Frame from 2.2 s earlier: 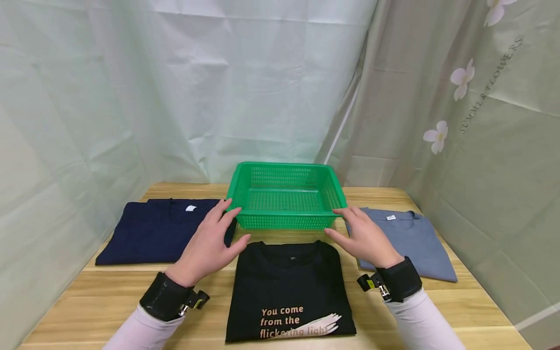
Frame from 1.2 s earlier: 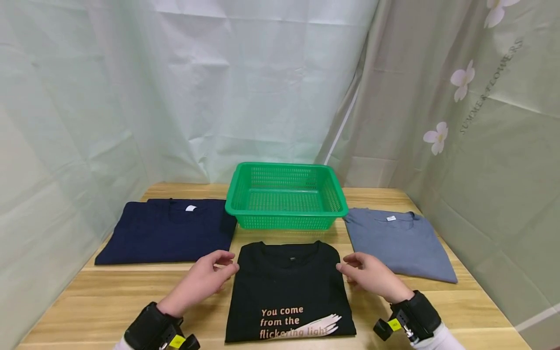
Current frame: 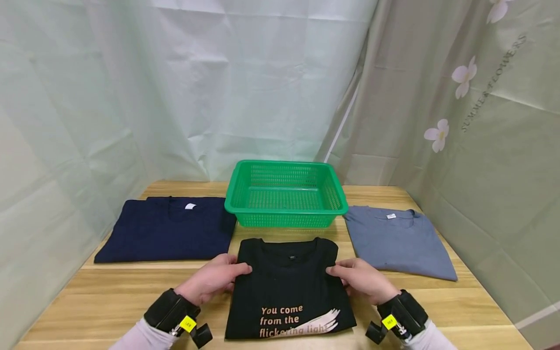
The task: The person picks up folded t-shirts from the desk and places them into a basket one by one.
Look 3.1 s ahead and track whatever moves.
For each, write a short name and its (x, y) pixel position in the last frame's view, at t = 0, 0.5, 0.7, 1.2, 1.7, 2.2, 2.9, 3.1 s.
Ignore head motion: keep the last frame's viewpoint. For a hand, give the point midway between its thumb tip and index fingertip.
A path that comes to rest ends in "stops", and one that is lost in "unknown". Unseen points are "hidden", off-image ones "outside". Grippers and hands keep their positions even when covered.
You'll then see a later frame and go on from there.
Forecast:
black printed t-shirt: (291, 287) (290, 287) (291, 284) (293, 275) (293, 265) (292, 250) (290, 225) (288, 219)
left hand: (242, 271) (234, 267) (236, 265) (233, 255) (230, 244) (229, 229) (232, 209) (231, 203)
right hand: (318, 276) (321, 269) (325, 266) (334, 256) (334, 247) (329, 233) (323, 212) (320, 207)

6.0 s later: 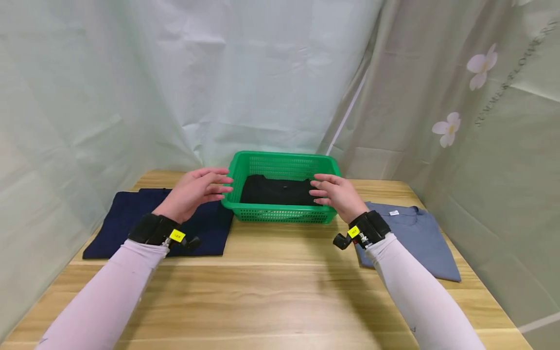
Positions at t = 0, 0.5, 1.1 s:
left hand: (217, 174) (183, 199) (136, 219)
right hand: (306, 179) (292, 197) (255, 235)

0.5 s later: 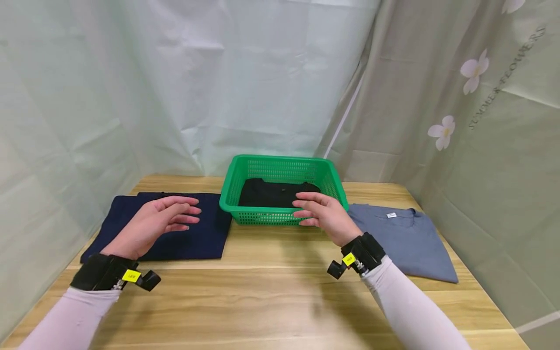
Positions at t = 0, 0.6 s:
left hand: (182, 202) (135, 222)
right hand: (290, 199) (253, 237)

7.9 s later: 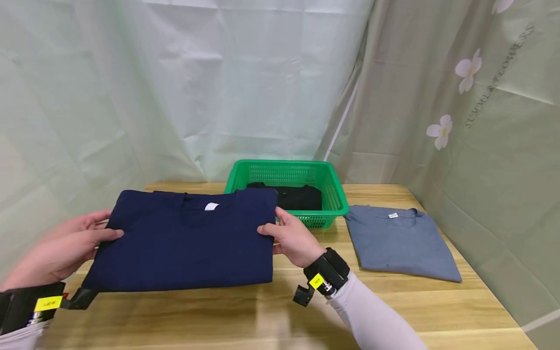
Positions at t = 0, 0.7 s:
navy blue t-shirt: (187, 240) (243, 225)
right hand: (248, 218) (295, 211)

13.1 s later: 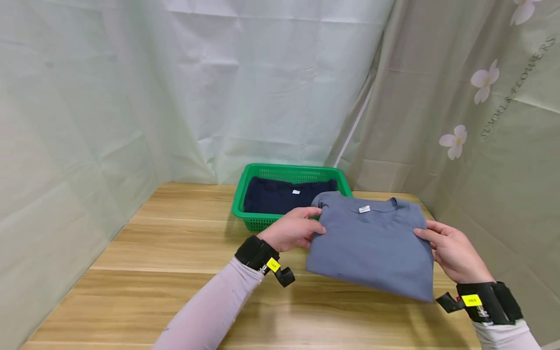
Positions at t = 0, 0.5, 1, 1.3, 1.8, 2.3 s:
gray-blue t-shirt: hidden (345, 238) (325, 228) (316, 220) (304, 205) (300, 195)

